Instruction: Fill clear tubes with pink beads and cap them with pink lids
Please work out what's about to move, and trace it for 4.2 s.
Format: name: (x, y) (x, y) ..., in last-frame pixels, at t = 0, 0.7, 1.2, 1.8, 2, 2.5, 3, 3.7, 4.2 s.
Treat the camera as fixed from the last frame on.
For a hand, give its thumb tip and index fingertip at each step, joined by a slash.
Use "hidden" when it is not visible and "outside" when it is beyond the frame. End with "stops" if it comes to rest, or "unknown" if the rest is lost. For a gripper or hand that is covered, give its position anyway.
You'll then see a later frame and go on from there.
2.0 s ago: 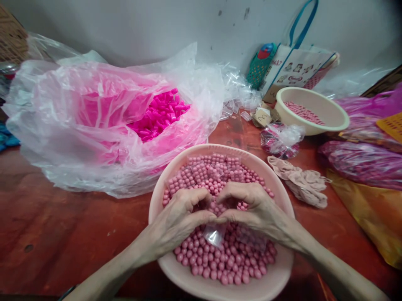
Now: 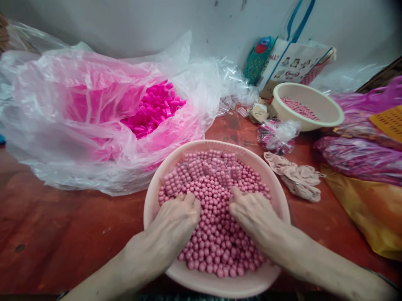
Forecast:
clear plastic tube: (217, 216) (218, 204) (206, 207) (213, 184) (210, 176) stops
clear plastic tube: (197, 209) (202, 218) (195, 214) (188, 210) (194, 213) (195, 216) (200, 210) (204, 207) (207, 206)
clear plastic tube: hidden hidden hidden (247, 227) (251, 231) (254, 220) (254, 220) (254, 220) hidden
left hand: (179, 224)/(201, 215) (198, 235)/(205, 208) (206, 219)/(208, 216) (198, 209)/(203, 192) (192, 214)/(198, 208) (190, 225)/(202, 201) (195, 220)/(197, 208) (184, 234)/(201, 208) (198, 222)/(204, 206)
right hand: (246, 217)/(231, 214) (214, 213)/(220, 211) (209, 216)/(204, 200) (217, 188)/(213, 182) (218, 184)/(212, 181) (211, 229)/(206, 229) (206, 217)/(208, 218) (219, 231)/(200, 219) (206, 213)/(213, 219)

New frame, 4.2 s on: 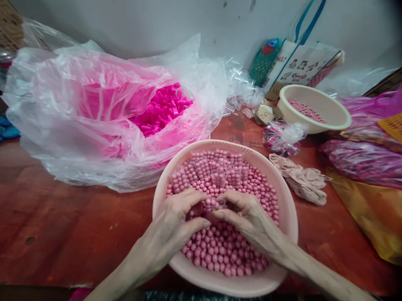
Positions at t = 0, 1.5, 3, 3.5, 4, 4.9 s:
clear plastic tube: (214, 205) (202, 184) (198, 176) stops
clear plastic tube: hidden hidden hidden hidden (215, 208) (215, 220)
left hand: (205, 220)/(210, 205) (195, 198)/(198, 183) (198, 210)/(205, 205) (180, 230)/(205, 213) (209, 219)/(219, 200) (212, 223)/(216, 224)
right hand: (214, 212)/(220, 218) (213, 192)/(205, 187) (251, 234)/(228, 215) (245, 217)/(235, 209) (219, 211)/(216, 212) (219, 230)/(216, 226)

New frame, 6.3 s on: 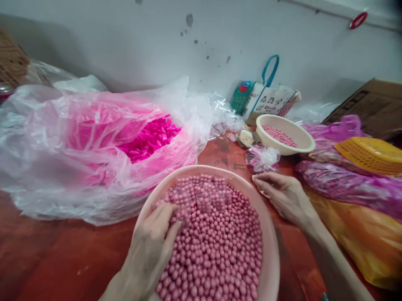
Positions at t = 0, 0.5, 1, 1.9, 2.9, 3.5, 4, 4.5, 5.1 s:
clear plastic tube: hidden hidden hidden hidden hidden hidden hidden (211, 240) (211, 249)
bunch of empty clear tubes: hidden hidden (221, 125) (212, 142) (217, 153) stops
left hand: (176, 215)/(181, 212) (174, 215)/(174, 197) (204, 150)/(204, 146) (210, 129)/(210, 123) (201, 142)/(200, 136) (189, 244)/(201, 240) (188, 255)/(204, 235) (204, 254)/(206, 236) (210, 256)/(204, 261)
right hand: (254, 183)/(251, 184) (216, 145)/(216, 138) (202, 144)/(201, 139) (212, 123)/(213, 121) (242, 145)/(234, 156) (235, 228)/(237, 234) (231, 240)/(220, 240) (206, 258)/(221, 262) (216, 263)/(217, 258)

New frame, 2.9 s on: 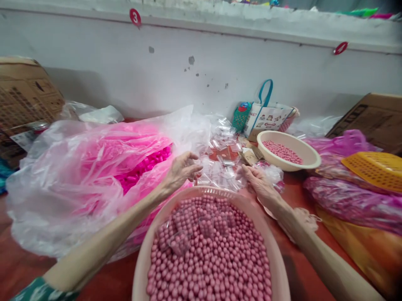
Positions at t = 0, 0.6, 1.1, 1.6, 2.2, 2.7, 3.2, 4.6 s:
clear plastic tube: hidden hidden hidden (214, 273) (214, 283) (214, 277) (223, 250) hidden
clear plastic tube: hidden hidden hidden hidden hidden hidden (192, 279) (238, 268)
left hand: (202, 166)/(202, 160) (192, 277)/(205, 272) (190, 291)/(207, 267) (207, 289)/(209, 267) (212, 293)/(207, 298) (213, 286)/(214, 285) (195, 280)/(203, 264) outside/(193, 281)
right hand: (241, 167)/(235, 177) (240, 258)/(243, 265) (237, 272)/(225, 272) (208, 295)/(225, 300) outside/(220, 295) (233, 276)/(224, 251) (222, 261)/(225, 260) (239, 274)/(241, 279)

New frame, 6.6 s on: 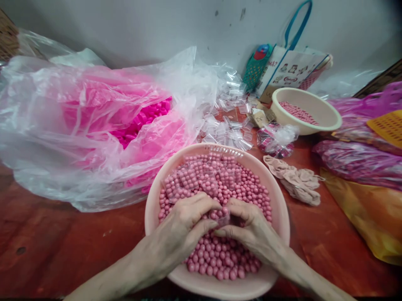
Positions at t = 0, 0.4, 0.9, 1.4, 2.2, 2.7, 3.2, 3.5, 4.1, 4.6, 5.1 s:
clear plastic tube: (220, 217) (221, 214) (219, 213) (199, 199) (200, 201) (200, 201) (200, 201) hidden hidden hidden hidden
clear plastic tube: hidden hidden hidden hidden hidden hidden (268, 145) (259, 160) (240, 192) (222, 222) (225, 221)
clear plastic tube: hidden hidden hidden hidden hidden hidden hidden (199, 206) (202, 221) (205, 232) (210, 235)
left hand: (217, 219)/(225, 218) (210, 218)/(218, 224) (199, 230)/(202, 236) (188, 212)/(194, 219) (168, 181)/(175, 183) (215, 142)/(215, 139) (209, 127)/(209, 120) (154, 213)/(196, 201) (174, 251)/(209, 242) (195, 248)/(202, 232) (202, 256)/(214, 231)
right hand: (215, 228)/(220, 232) (217, 220)/(225, 228) (217, 222)/(219, 224) (202, 210)/(210, 214) (258, 177)/(255, 177) (235, 144)/(235, 141) (267, 147)/(262, 148) (278, 229)/(246, 207) (244, 229)/(223, 223) (221, 224)/(221, 222) (224, 231)/(222, 216)

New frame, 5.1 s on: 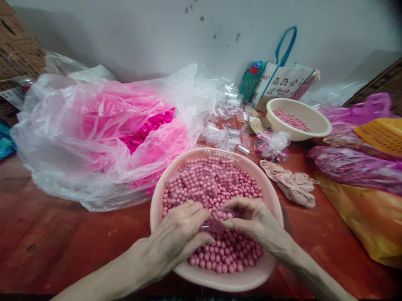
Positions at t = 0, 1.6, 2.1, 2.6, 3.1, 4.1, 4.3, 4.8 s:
clear plastic tube: (209, 227) hidden hidden (214, 222) (214, 218) (210, 233) (210, 234) (215, 227)
left hand: (202, 245)/(212, 223) (180, 250)/(201, 222) (200, 236)/(213, 216) (213, 234)/(214, 228) (208, 228)/(214, 230) (209, 235)/(214, 228) (208, 239)/(215, 234) (211, 231)/(216, 228)
right hand: (222, 225)/(220, 213) (246, 220)/(236, 225) (223, 228)/(209, 219) (213, 230)/(211, 216) (217, 227)/(213, 213) (218, 241)/(210, 228) (212, 244)/(210, 235) (221, 240)/(218, 231)

